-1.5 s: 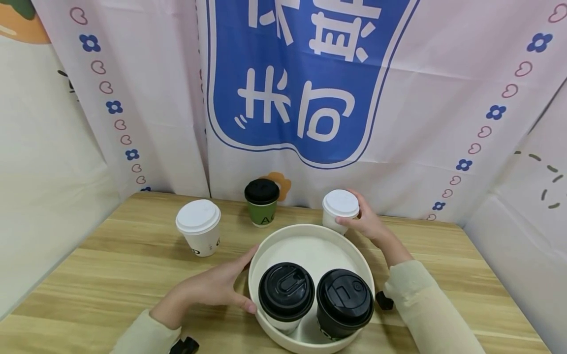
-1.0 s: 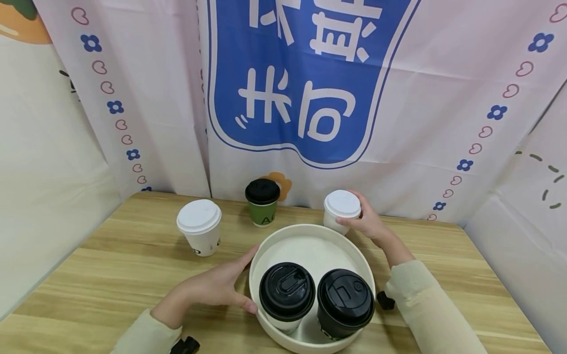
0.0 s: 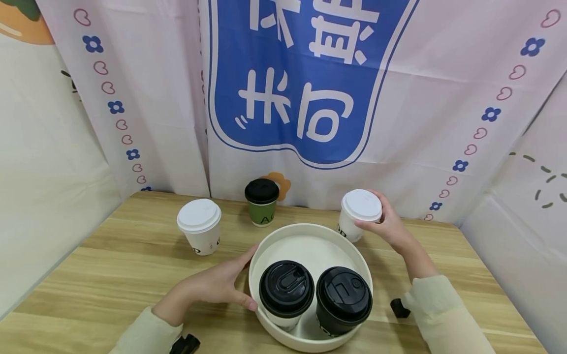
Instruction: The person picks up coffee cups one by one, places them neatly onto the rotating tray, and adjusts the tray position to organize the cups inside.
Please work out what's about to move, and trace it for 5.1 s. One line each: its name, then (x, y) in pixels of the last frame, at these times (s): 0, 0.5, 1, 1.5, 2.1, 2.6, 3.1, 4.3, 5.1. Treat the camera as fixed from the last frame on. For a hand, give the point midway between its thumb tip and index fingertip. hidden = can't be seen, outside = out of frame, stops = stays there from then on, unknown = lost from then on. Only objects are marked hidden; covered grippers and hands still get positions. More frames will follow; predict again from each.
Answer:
white paper cup with white lid: (359, 214) (371, 222) (376, 230) (388, 234) (392, 234) (392, 236) stops
right hand: (354, 206) (366, 213) (371, 221) (383, 224) (389, 226) stops

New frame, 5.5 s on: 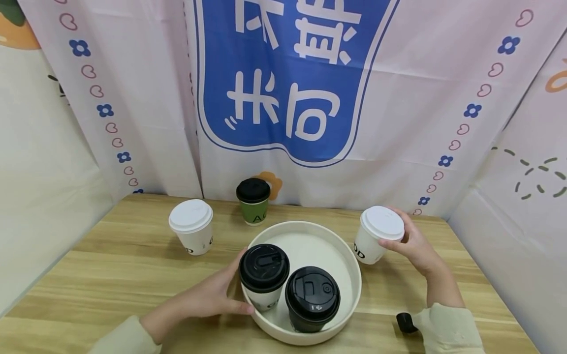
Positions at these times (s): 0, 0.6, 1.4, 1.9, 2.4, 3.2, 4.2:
left hand: (244, 272) (246, 268) (244, 268) (235, 283) (243, 300) (249, 294) (243, 286)

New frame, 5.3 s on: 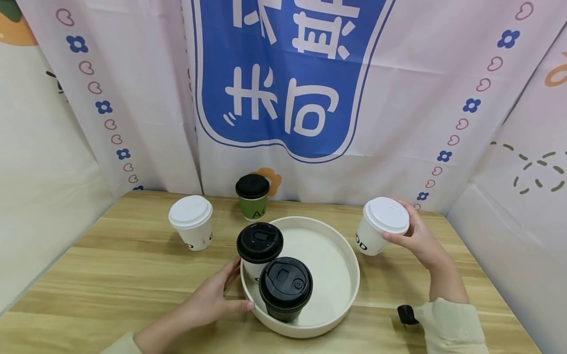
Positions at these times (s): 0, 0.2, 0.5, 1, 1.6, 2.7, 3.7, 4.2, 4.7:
white paper cup with white lid: (381, 225) (381, 225) (375, 224) (360, 237) (344, 256) (335, 284) (331, 286) stops
right hand: (377, 217) (377, 216) (371, 217) (356, 230) (338, 249) (330, 276) (325, 279) (352, 254) (346, 238)

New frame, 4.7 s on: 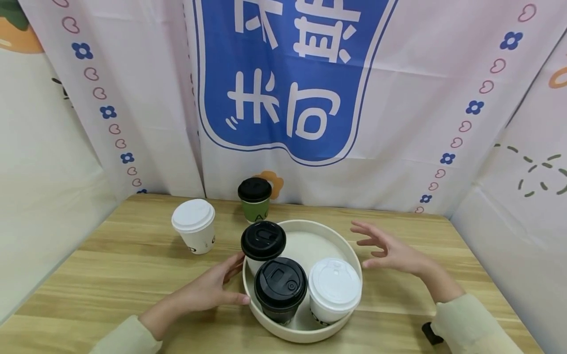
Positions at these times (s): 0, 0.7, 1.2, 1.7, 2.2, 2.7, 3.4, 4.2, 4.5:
left hand: (241, 271) (241, 271) (235, 264) (199, 221) (176, 194) (184, 206) (188, 214) (181, 208) (186, 210)
right hand: (349, 241) (336, 250) (336, 251) (336, 251) (337, 252) stops

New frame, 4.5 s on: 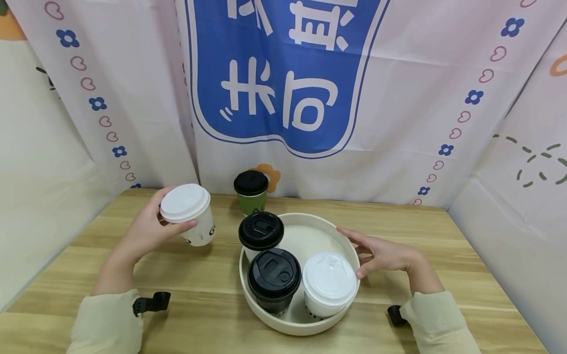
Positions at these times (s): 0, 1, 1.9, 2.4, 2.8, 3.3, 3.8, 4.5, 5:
white paper cup with white lid: (330, 284) (323, 287) (309, 290) (303, 290) (305, 290) (305, 290) (303, 290) (287, 287) (277, 282)
white paper cup with white lid: (190, 214) (200, 221) (203, 222) (201, 221) (200, 221) (200, 221) (202, 223) stops
left hand: (179, 204) (192, 210) (195, 211) (193, 211) (193, 211) (192, 211) (194, 212) stops
right hand: (337, 250) (340, 254) (341, 268) (344, 260) (335, 235) (314, 228) (315, 232) (330, 242) (335, 250)

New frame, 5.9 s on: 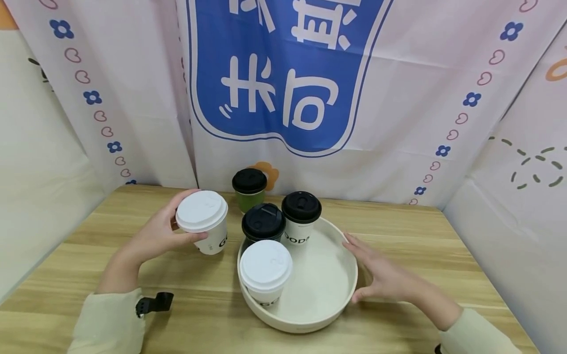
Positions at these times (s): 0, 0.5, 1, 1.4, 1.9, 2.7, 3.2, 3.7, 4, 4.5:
white paper cup with white lid: (266, 272) (261, 265) (260, 262) (259, 262) (259, 259) (258, 247) stops
white paper cup with white lid: (205, 221) (205, 222) (204, 221) (200, 219) (200, 219) (198, 218) (196, 220) (197, 224) (198, 230) (213, 238)
left hand: (198, 211) (198, 210) (197, 210) (192, 209) (193, 208) (190, 208) (189, 209) (189, 213) (187, 220) (203, 228)
right hand: (339, 270) (339, 276) (343, 271) (342, 271) (344, 276) (343, 294) stops

